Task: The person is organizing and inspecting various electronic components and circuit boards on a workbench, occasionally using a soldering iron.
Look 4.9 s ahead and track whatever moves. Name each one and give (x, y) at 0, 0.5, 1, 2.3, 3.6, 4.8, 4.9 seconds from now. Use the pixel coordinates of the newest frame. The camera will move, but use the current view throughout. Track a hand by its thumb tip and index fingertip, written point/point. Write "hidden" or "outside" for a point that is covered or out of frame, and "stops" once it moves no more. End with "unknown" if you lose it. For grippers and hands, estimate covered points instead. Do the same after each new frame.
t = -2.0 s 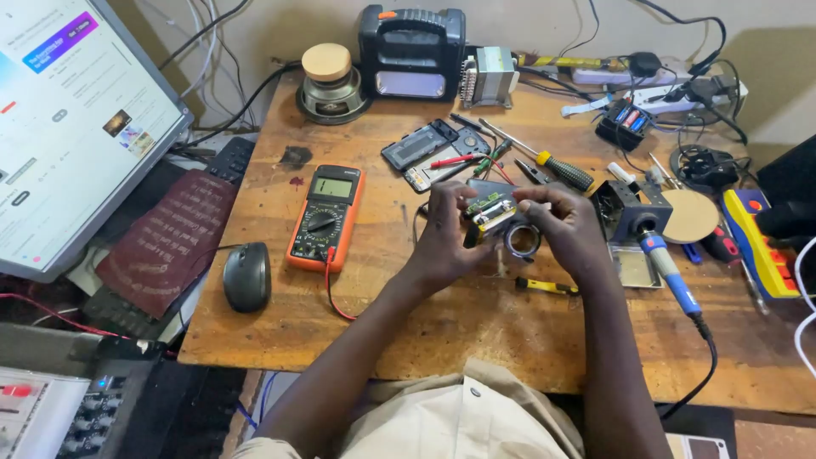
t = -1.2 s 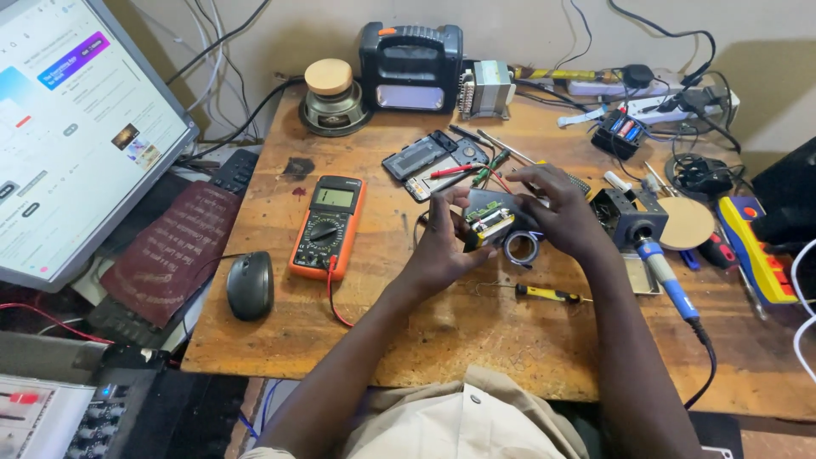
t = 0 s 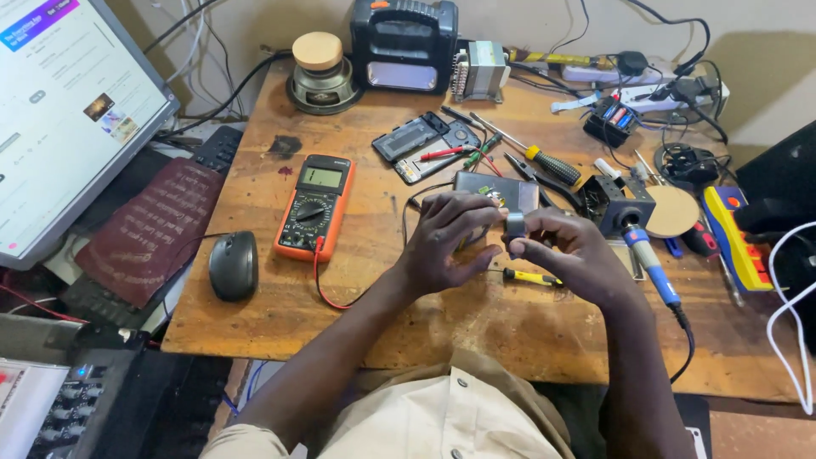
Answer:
battery pack with green circuit board: (485, 209) (478, 215) (477, 209) (477, 209) (478, 226) stops
roll of black electrical tape: (515, 227) (497, 229) (528, 222) stops
left hand: (501, 251)/(502, 218) (501, 256)/(493, 204) (477, 233)/(483, 203) (462, 230)/(441, 219) (499, 247)/(474, 219) (496, 245)/(470, 206) (498, 246)/(472, 204)
right hand: (511, 248)/(512, 246) (530, 227)/(510, 213) (534, 221)/(523, 212) (513, 229)/(515, 220) (503, 237)/(505, 240) (498, 241)/(507, 234) (499, 242)/(508, 233)

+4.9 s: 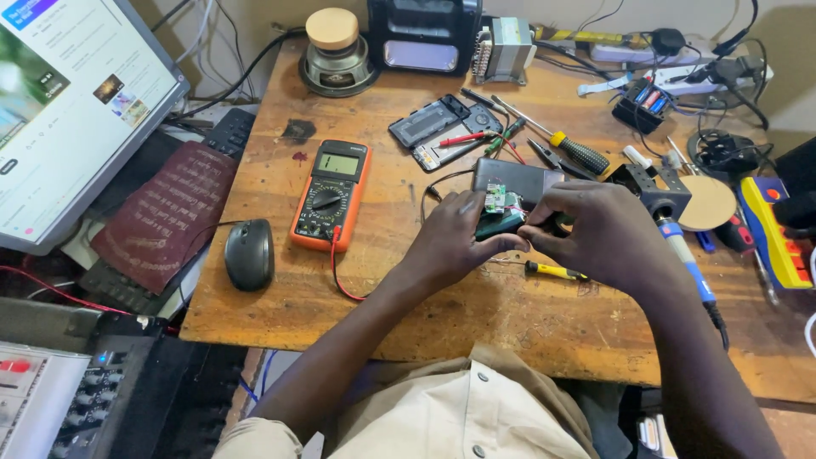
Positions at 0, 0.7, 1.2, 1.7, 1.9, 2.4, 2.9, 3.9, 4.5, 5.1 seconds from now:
battery pack with green circuit board: (500, 215) (506, 217) (506, 230) (503, 242) (498, 231) (484, 216) (468, 212) (483, 231) stops
roll of black electrical tape: (561, 223) (570, 222) (577, 206) (557, 219) (560, 241) (566, 225) (571, 211) (535, 225) stops
left hand: (524, 243)/(494, 195) (524, 250)/(500, 216) (515, 273)/(517, 221) (508, 281)/(510, 261) (486, 257)/(486, 252) (498, 245)/(488, 229) (493, 241)/(456, 198) (493, 256)/(478, 210) (487, 259)/(477, 213) (486, 257)/(476, 210)
right hand: (524, 237)/(535, 229) (531, 244)/(532, 236) (541, 241)/(549, 219) (541, 239)/(528, 237) (546, 221)/(535, 228) (545, 232)/(532, 240) (546, 223)/(544, 218) (514, 236)/(519, 223) (511, 236)/(508, 222) (511, 231)/(510, 217)

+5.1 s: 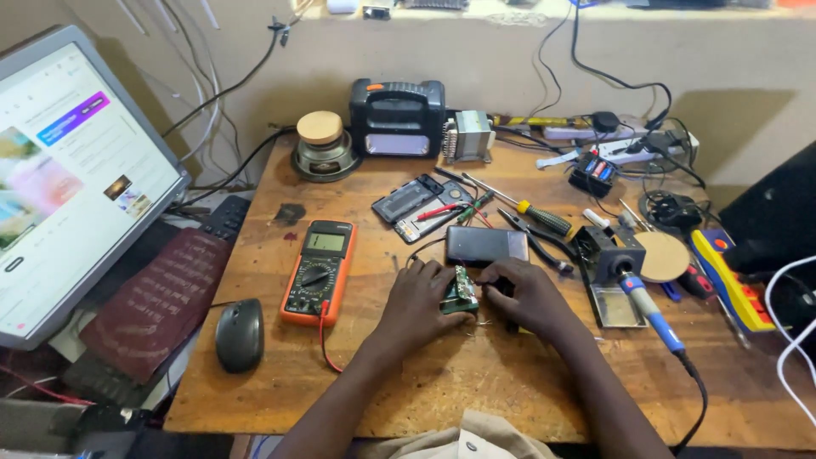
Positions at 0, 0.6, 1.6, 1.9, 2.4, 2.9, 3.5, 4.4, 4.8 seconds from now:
battery pack with green circuit board: (460, 292) (460, 291) (464, 292) (463, 293) (459, 290) (456, 287) (458, 267) (469, 284) (467, 286)
roll of black electrical tape: (504, 287) (504, 287) (510, 286) (509, 286) (505, 287) (507, 286) (510, 290) (523, 281) (512, 284)
left hand: (468, 318)/(455, 274) (467, 318)/(454, 275) (474, 320)/(457, 276) (474, 319)/(458, 275) (468, 315)/(454, 273) (472, 312)/(451, 273) (480, 293)/(452, 268) (486, 311)/(463, 269) (479, 315)/(461, 269)
right hand: (488, 291)/(485, 278) (489, 291)/(486, 279) (492, 291)/(490, 280) (491, 290)/(490, 278) (489, 292)/(484, 279) (490, 288)/(486, 278) (494, 273)/(491, 271) (507, 275)/(496, 269) (498, 284)/(492, 277)

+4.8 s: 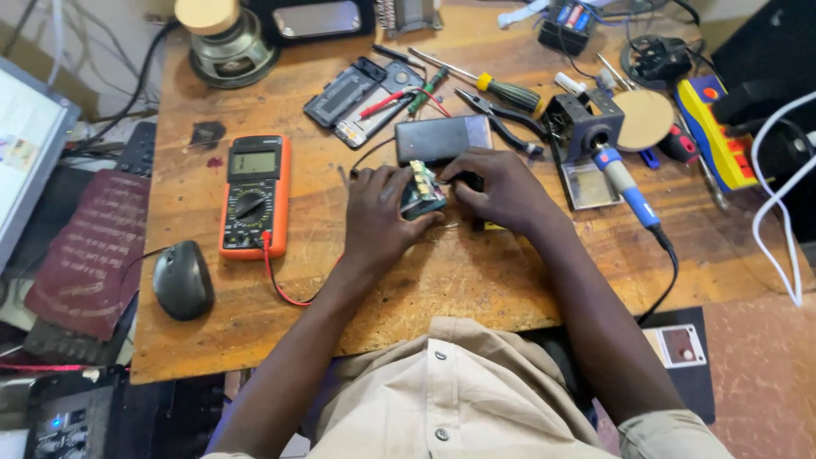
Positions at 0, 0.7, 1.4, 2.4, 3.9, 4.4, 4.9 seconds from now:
battery pack with green circuit board: (422, 190) (420, 196) (395, 195) (390, 186) (395, 171) stops
roll of black electrical tape: (469, 182) (463, 179) (468, 179) (469, 180) (482, 196) (482, 196) hidden
left hand: (439, 220)/(412, 172) (434, 223)/(410, 176) (422, 232)/(403, 177) (411, 219)/(398, 163) (371, 153)/(379, 125) (368, 154)/(372, 130) (388, 178)/(369, 133)
right hand: (453, 184)/(446, 176) (446, 180)/(440, 164) (450, 175)/(440, 165) (450, 176)/(440, 166) (397, 184)/(425, 164) (408, 179)/(414, 177) (417, 177)/(422, 156)

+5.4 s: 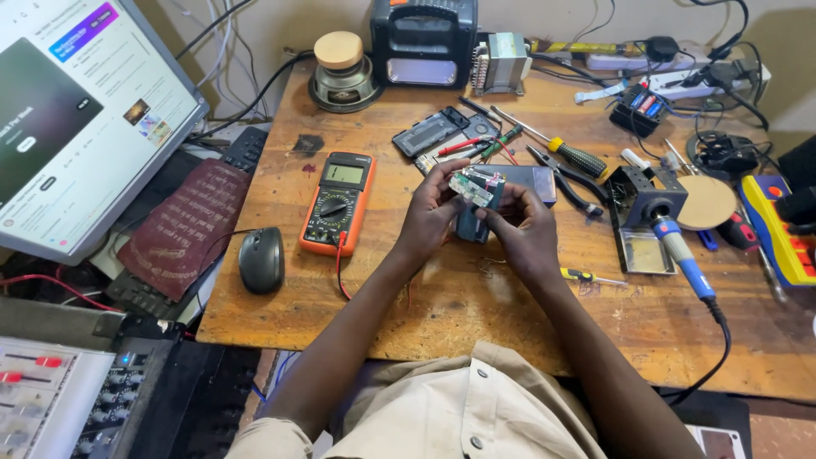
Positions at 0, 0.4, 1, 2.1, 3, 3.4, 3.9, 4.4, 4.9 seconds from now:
battery pack with green circuit board: (476, 199) (485, 196) (485, 196) (487, 192) (479, 196) (479, 192) (489, 130) (490, 135) (479, 125)
left hand: (468, 197)/(469, 157) (481, 201)/(471, 182) (473, 206)/(473, 189) (471, 200)/(473, 183) (493, 220)/(474, 186) (497, 224)/(475, 181) (512, 160)/(487, 125) (516, 161)/(484, 132) (510, 145)/(469, 135)
right hand: (473, 211)/(492, 193) (477, 214)/(508, 197) (478, 216)/(510, 203) (480, 216)/(515, 203) (494, 217)/(518, 196) (498, 211)/(512, 189) (600, 14)/(609, 6) (508, 104)/(499, 98) (489, 125)/(481, 88)

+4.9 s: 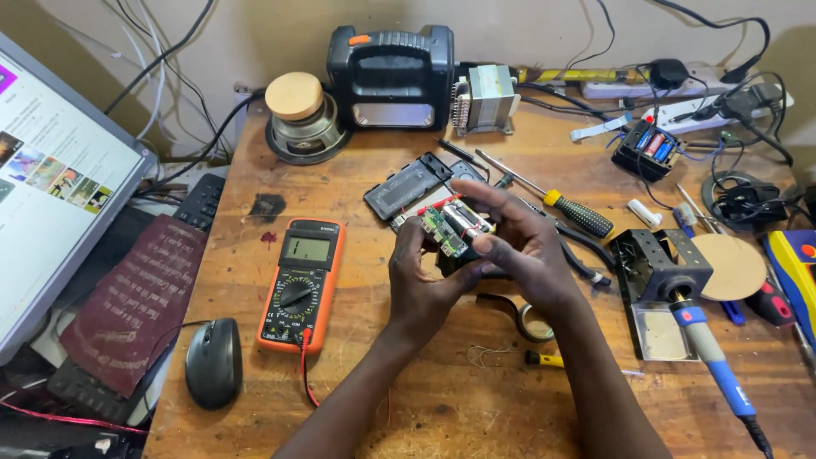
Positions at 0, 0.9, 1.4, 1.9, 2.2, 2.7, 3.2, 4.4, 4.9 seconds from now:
battery pack with green circuit board: (458, 233) (458, 236) (465, 245) (458, 250) (466, 262) (485, 254) (494, 248) (480, 270) (470, 271)
left hand: (499, 263)/(447, 239) (493, 267)/(456, 246) (465, 257)/(453, 269) (444, 249)/(436, 243) (441, 252)/(443, 258) (491, 285)/(460, 243) (463, 266)/(458, 268) (471, 265)/(466, 255) (458, 265)/(454, 259)
right hand: (470, 243)/(458, 184) (478, 217)/(462, 158) (493, 207)/(486, 156) (470, 249)/(455, 226) (485, 246)/(461, 236) (514, 243)/(506, 216) (522, 230)/(522, 208) (486, 245)/(489, 257) (483, 251)/(482, 258)

